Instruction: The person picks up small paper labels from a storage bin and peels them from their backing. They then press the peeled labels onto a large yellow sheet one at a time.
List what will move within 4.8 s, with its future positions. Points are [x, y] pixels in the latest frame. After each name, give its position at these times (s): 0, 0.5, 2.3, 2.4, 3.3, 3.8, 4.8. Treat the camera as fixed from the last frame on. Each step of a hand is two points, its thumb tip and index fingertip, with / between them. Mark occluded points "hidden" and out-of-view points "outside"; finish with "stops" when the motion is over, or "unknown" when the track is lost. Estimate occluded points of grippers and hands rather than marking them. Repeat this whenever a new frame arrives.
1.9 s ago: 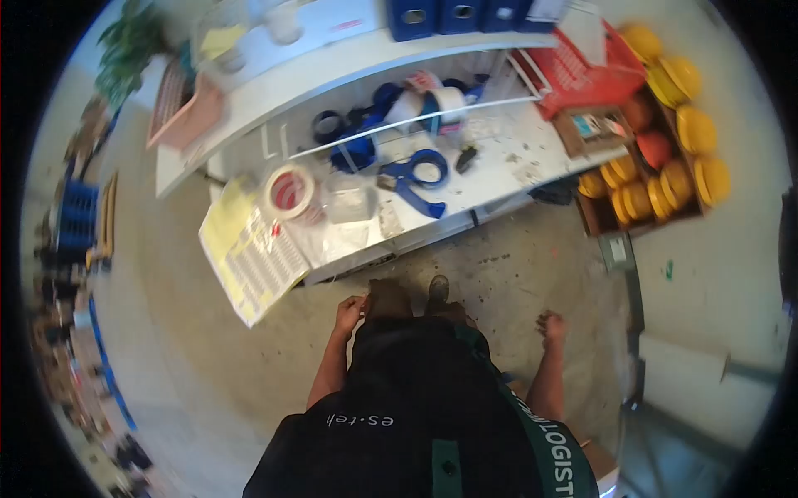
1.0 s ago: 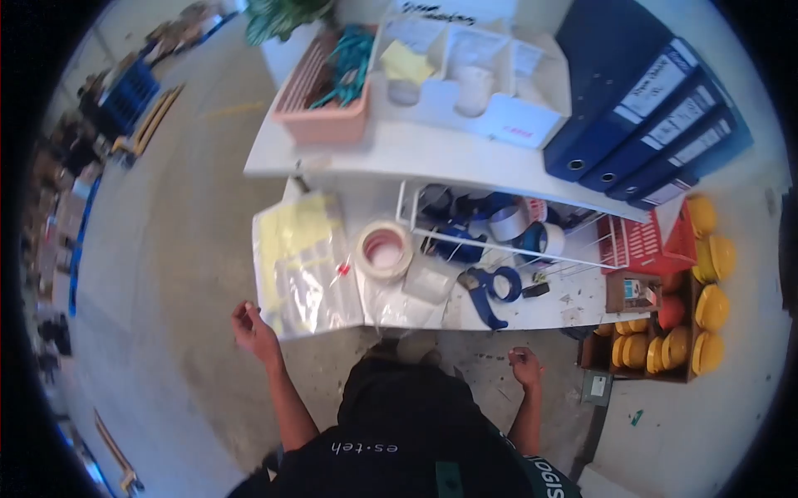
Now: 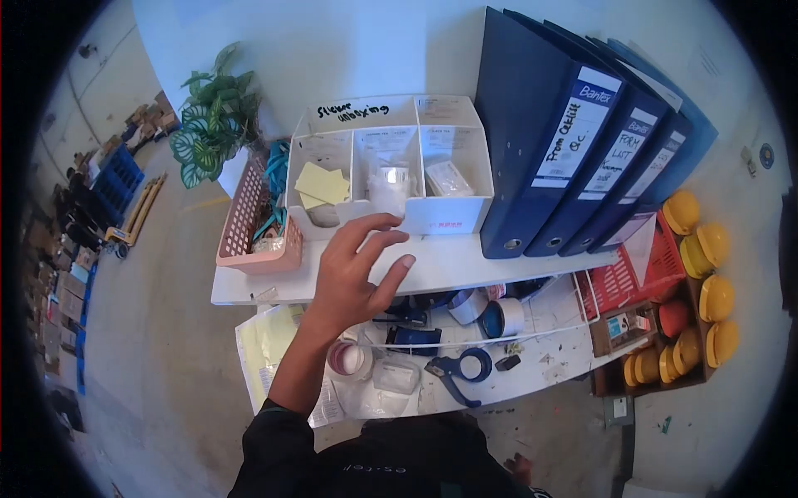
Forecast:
stack of white paper labels with yellow backing: [322, 186] [322, 186] [322, 186] [322, 186] [322, 186] [333, 195] [323, 149]
left hand: [404, 258]/[400, 237] [444, 86]/[447, 81] [469, 128]/[467, 132] [444, 99]/[453, 103] [316, 85]/[307, 96] [307, 216]/[313, 198] [313, 166]/[307, 144]
right hand: [516, 452]/[512, 453] [527, 432]/[524, 433] [536, 439]/[530, 442] [537, 439]/[532, 443] [536, 429]/[534, 433] [533, 427]/[530, 430] [532, 423]/[530, 426]

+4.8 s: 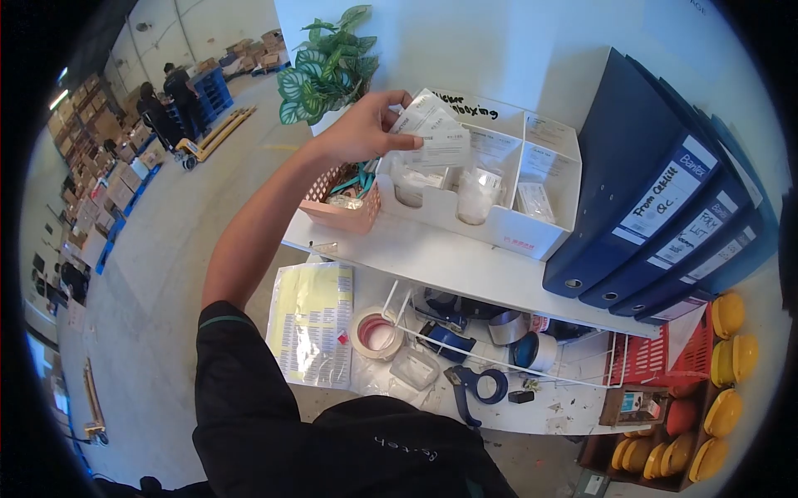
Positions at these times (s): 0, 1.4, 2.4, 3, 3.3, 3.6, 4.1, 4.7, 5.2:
stack of white paper labels with yellow backing: [431, 131] [417, 373] [409, 357] [425, 357] [425, 353] [423, 356] [425, 356] [421, 360] [431, 366]
left hand: [418, 143]/[417, 121] [377, 360]/[391, 372] [395, 367]/[388, 341] [402, 361]/[404, 344] [397, 353]/[405, 337] [400, 361]/[406, 339] [402, 360]/[406, 339] [406, 364]/[407, 350] [405, 367]/[412, 363]
right hand: [513, 465]/[509, 467] [427, 379]/[434, 370] [436, 376]/[446, 363] [447, 370]/[453, 356] [452, 365]/[455, 355] [447, 362]/[453, 351] [456, 364]/[464, 341] [438, 372]/[438, 355] [434, 373]/[433, 360]

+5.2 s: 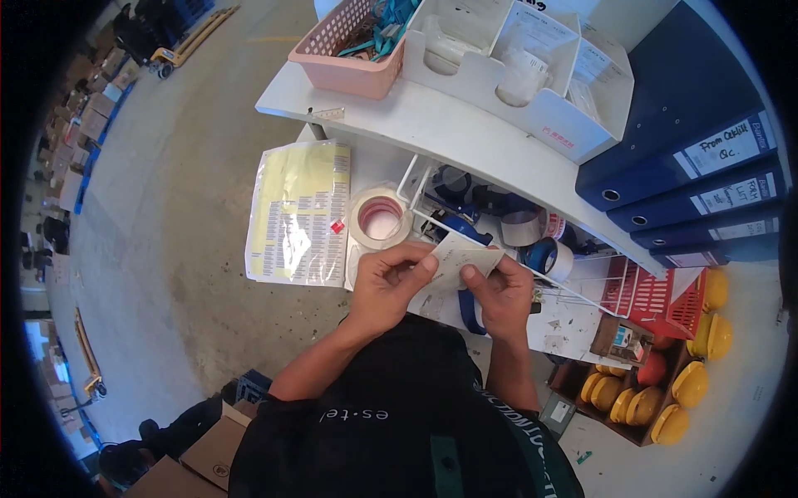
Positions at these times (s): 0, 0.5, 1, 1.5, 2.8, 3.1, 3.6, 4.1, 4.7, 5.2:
stack of white paper labels with yellow backing: [456, 261] [408, 290] [382, 294] [368, 294] [312, 301] [315, 299] [318, 277] [338, 284] [362, 314] [373, 319]
single white paper label: hidden hidden hidden hidden hidden [459, 6] [303, 246] [360, 267] hidden hidden
left hand: [432, 261]/[439, 256] [408, 259]/[428, 250] [375, 296]/[411, 271] [379, 283]/[385, 271] [314, 271]/[324, 276] [304, 261]/[325, 271] [274, 228]/[340, 217] [321, 231]/[359, 250] [358, 263]/[393, 289] [377, 318]/[392, 333]
right hand: [464, 271]/[462, 255] [399, 308]/[427, 227] [377, 333]/[367, 248] [379, 315]/[343, 250] [455, 33]/[456, 30] [457, 10]/[463, 6] [345, 257]/[303, 246] [365, 283]/[347, 276] [369, 332]/[357, 285] [386, 319]/[382, 299]

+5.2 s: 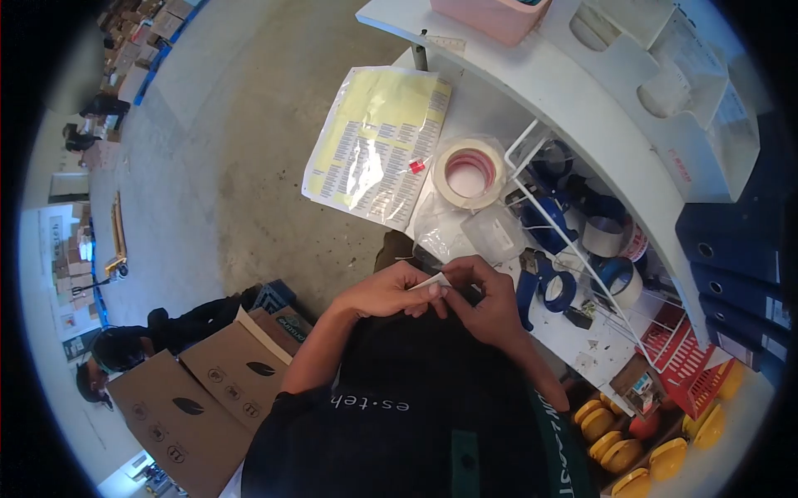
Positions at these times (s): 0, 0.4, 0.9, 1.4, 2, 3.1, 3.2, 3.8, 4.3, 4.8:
stack of white paper labels with yellow backing: [431, 284] [393, 213] [368, 185] stops
left hand: [438, 286]/[445, 304] [369, 234]/[387, 192] [347, 188]/[361, 159] [353, 191]/[365, 170] [356, 189]/[370, 171] [355, 188]/[367, 170] [356, 189]/[366, 169] [352, 189]/[357, 170] stops
right hand: [445, 289]/[449, 265] [412, 221]/[421, 222] [379, 189]/[384, 184] [386, 193]/[390, 188] [465, 243]/[490, 238] [400, 225]/[411, 216] [387, 211]/[395, 202] [363, 134]/[363, 119] [353, 134]/[341, 112] [354, 136]/[346, 113]

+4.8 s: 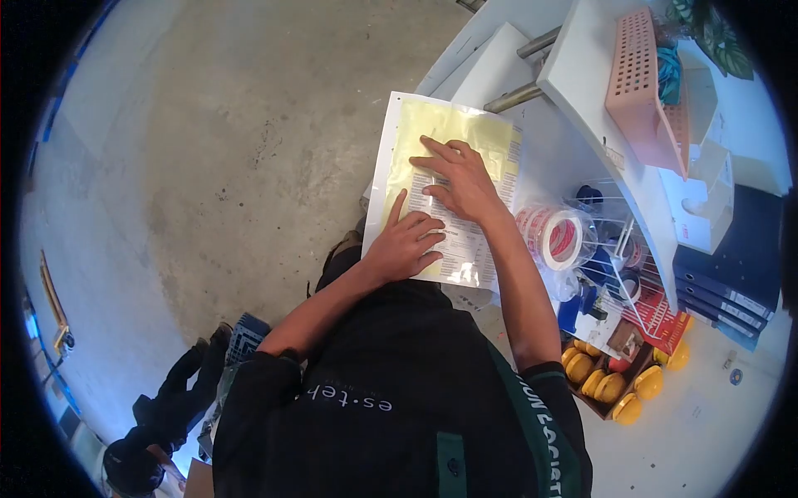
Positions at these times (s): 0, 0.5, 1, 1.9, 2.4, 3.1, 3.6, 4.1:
small white printed sticker: hidden hidden hidden [424, 158] [455, 160] [490, 156] [544, 170] [615, 183]
left hand: [437, 257]/[441, 240] [438, 256]/[441, 238] [427, 241]/[432, 226] stops
right hand: [431, 192]/[417, 161] [429, 190]/[415, 166] [424, 173]/[415, 151] [427, 164]/[423, 155] [454, 162]/[455, 156] [492, 158]/[495, 131] [545, 175]/[557, 143] [608, 189]/[628, 170]

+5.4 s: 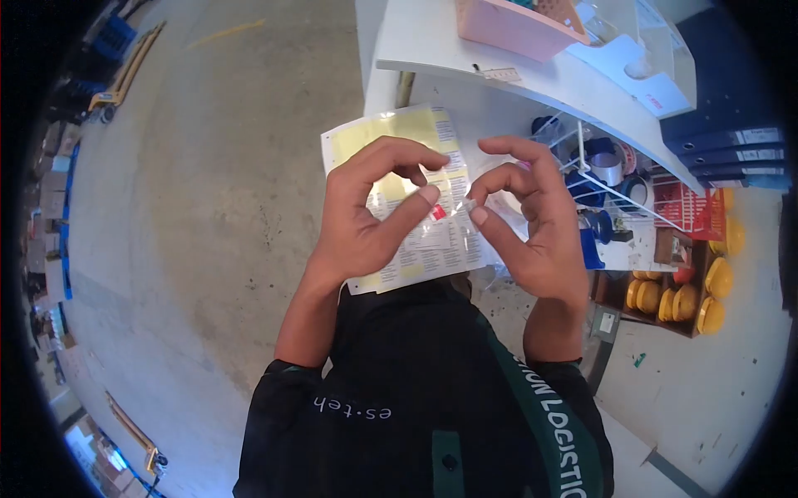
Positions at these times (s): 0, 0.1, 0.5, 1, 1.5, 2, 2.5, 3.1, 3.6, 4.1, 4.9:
small white printed sticker: [470, 205] [443, 211] [409, 228] [423, 228] [452, 231] [509, 253] [503, 251] [498, 253] [496, 249] [489, 248] [466, 245]
left hand: [429, 192]/[437, 165] [416, 206]/[422, 184] [393, 225]/[394, 218] [410, 224]/[408, 219] [350, 198]/[347, 182] [374, 71]/[377, 60] [370, 79]/[370, 61] [373, 72]/[374, 59] [373, 70]/[373, 58] [374, 63]/[371, 58] [386, 72]/[377, 53]
right hand: [481, 212]/[486, 149] [458, 215]/[461, 145] [425, 234]/[411, 159] [436, 233]/[433, 173] [458, 245]/[471, 183] [514, 261]/[533, 208] [507, 260]/[525, 210] [501, 262]/[515, 210] [501, 258]/[515, 206] [495, 259]/[505, 205] [472, 253]/[479, 203]

